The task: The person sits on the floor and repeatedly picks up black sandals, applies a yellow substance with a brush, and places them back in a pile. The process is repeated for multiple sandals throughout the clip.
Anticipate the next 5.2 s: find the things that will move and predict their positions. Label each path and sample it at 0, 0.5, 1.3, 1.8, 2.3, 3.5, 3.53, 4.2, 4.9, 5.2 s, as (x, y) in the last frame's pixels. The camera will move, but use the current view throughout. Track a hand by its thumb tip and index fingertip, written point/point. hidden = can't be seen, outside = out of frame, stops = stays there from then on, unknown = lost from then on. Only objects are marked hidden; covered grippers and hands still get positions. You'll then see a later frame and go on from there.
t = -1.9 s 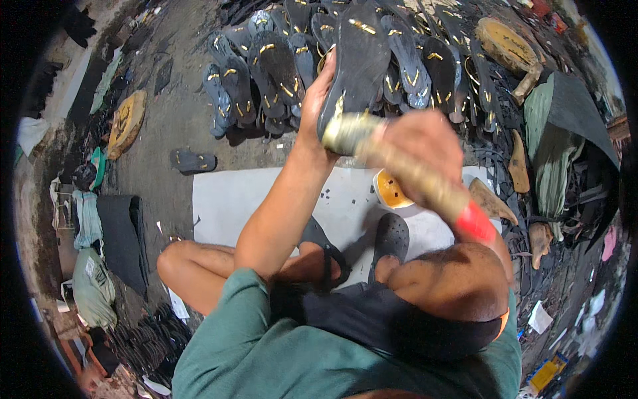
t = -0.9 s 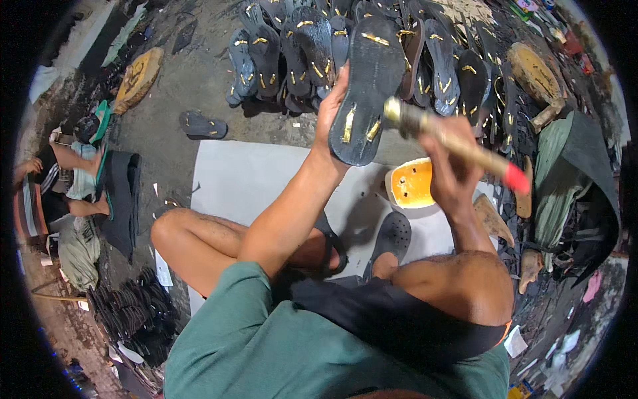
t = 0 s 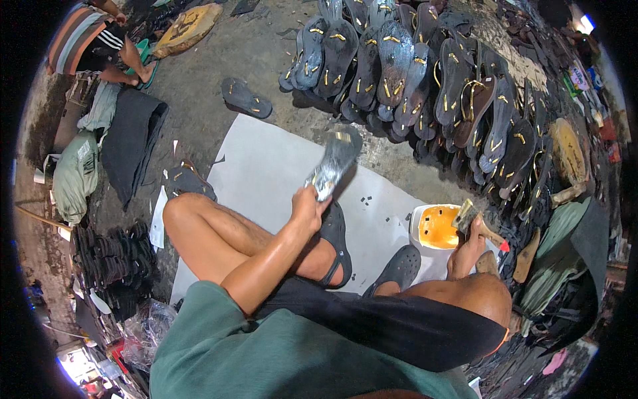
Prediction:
wooden brush with red tip: (480, 225) (484, 248) (482, 253) (451, 222) (462, 251) (526, 204) (538, 200) (558, 213) (558, 202) (482, 262)
black sandal with gold straps: (335, 163) (358, 52) stops
black sandal with gold straps: (246, 98) (246, 98) (247, 93) (303, 169) (344, 216) (516, 218) (514, 218) (550, 214) (562, 215) (538, 186)
left hand: (318, 184)/(322, 174) (354, 82)/(342, 78) (256, 99)/(246, 103) (279, 190)/(284, 174) (345, 231)/(345, 211) (458, 166)/(475, 174) (456, 166)/(473, 175) (467, 146)/(492, 158) (505, 123)/(524, 143) (488, 116)/(508, 129)
right hand: (479, 221)/(472, 215) (483, 242)/(479, 236) (472, 242)/(476, 244) (447, 221)/(456, 220) (455, 249)/(456, 252) (509, 194)/(512, 185) (515, 189)/(516, 181) (522, 198)/(530, 194) (533, 191)/(539, 180) (462, 237)/(473, 228)

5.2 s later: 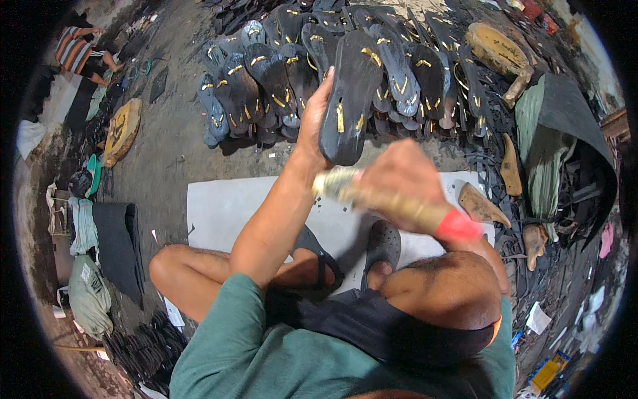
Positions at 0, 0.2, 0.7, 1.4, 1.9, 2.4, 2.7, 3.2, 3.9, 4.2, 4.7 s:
wooden brush with red tip: (397, 204) (452, 65) (431, 134) (497, 170) (497, 191) (469, 168) (468, 162) (471, 171) (427, 176) (419, 171) (421, 214)
black sandal with gold straps: (351, 97) (373, 128) (354, 94) (367, 2) (409, 24) hidden hidden hidden hidden hidden hidden
black sandal with gold straps: hidden hidden hidden hidden hidden hidden (197, 264) (189, 260) (288, 211) (312, 222) (321, 218)
black sandal with gold straps: (177, 258) (177, 258) (177, 258) (177, 258) (177, 258) (177, 258) (177, 258) (178, 253) (264, 187) (265, 177) (265, 177)
left hand: (336, 72)/(367, 68) (357, 92)/(379, 80) (318, 92)/(349, 78) outside (402, 10)/(403, 15) (229, 49)/(229, 46) (185, 247)/(176, 262) (197, 253)/(195, 259) (271, 261)/(258, 249) (309, 246)/(310, 228) (314, 232)/(324, 220)
right hand: (359, 192)/(356, 178) (408, 75)/(409, 63) (398, 139)/(394, 129) (486, 162)/(481, 160) (495, 183)/(486, 181) (467, 164)/(461, 165) (459, 153)/(458, 154) (463, 172)/(469, 176) (417, 180)/(426, 175) (414, 176)/(423, 173) (426, 218)/(424, 203)

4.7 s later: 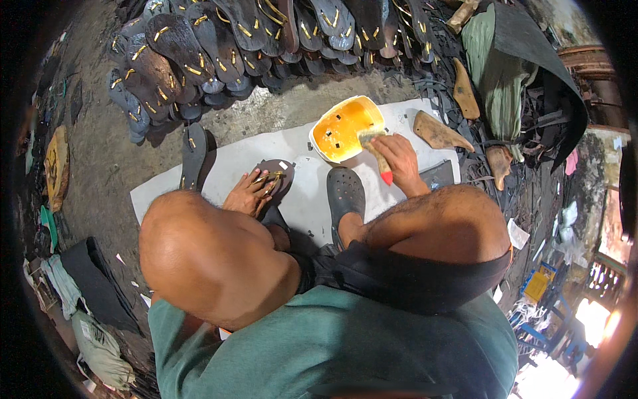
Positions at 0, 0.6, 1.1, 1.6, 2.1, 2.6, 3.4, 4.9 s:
wooden brush with red tip: (376, 154) (393, 154) (399, 46) (423, 0) (402, 40) (334, 108) (432, 10) (443, 124)
black sandal with gold straps: (269, 182) (103, 88) (314, 81) (323, 90) (299, 37) (302, 24) (309, 69) outside
left hand: (266, 199)/(273, 183) (88, 82)/(103, 60) (278, 71)/(289, 47) (281, 83)/(301, 57) (251, 33)/(290, 13) (268, 7)/outside (274, 55)/(296, 34) outside
right hand: (382, 157)/(377, 141) (389, 157)/(391, 151) (394, 35)/(380, 32) (387, 4)/outside (346, 68)/(344, 54) (324, 96)/(307, 73) (379, 14)/(378, 3) (434, 119)/(428, 115)

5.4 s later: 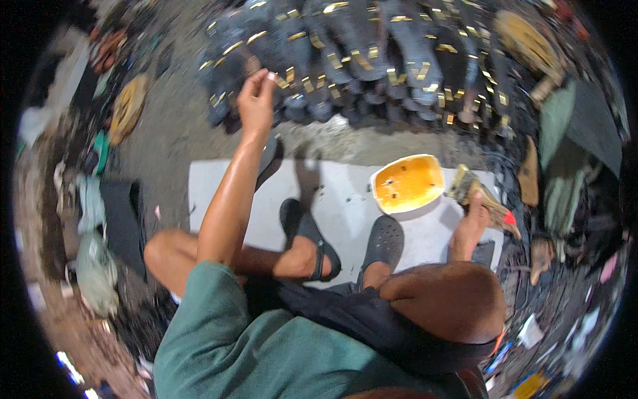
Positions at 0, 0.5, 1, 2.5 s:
wooden brush with red tip: (480, 198) (462, 180) (458, 188) (449, 215)
black sandal with gold straps: (267, 157) (281, 166) (286, 173) (307, 197)
left hand: (275, 81)/(264, 75) (289, 190)/(268, 171) (294, 160)/(282, 151) (312, 191)/(315, 178)
right hand: (478, 193)/(465, 192) (451, 176)/(447, 174) (446, 183)/(442, 182) (452, 209)/(448, 211)

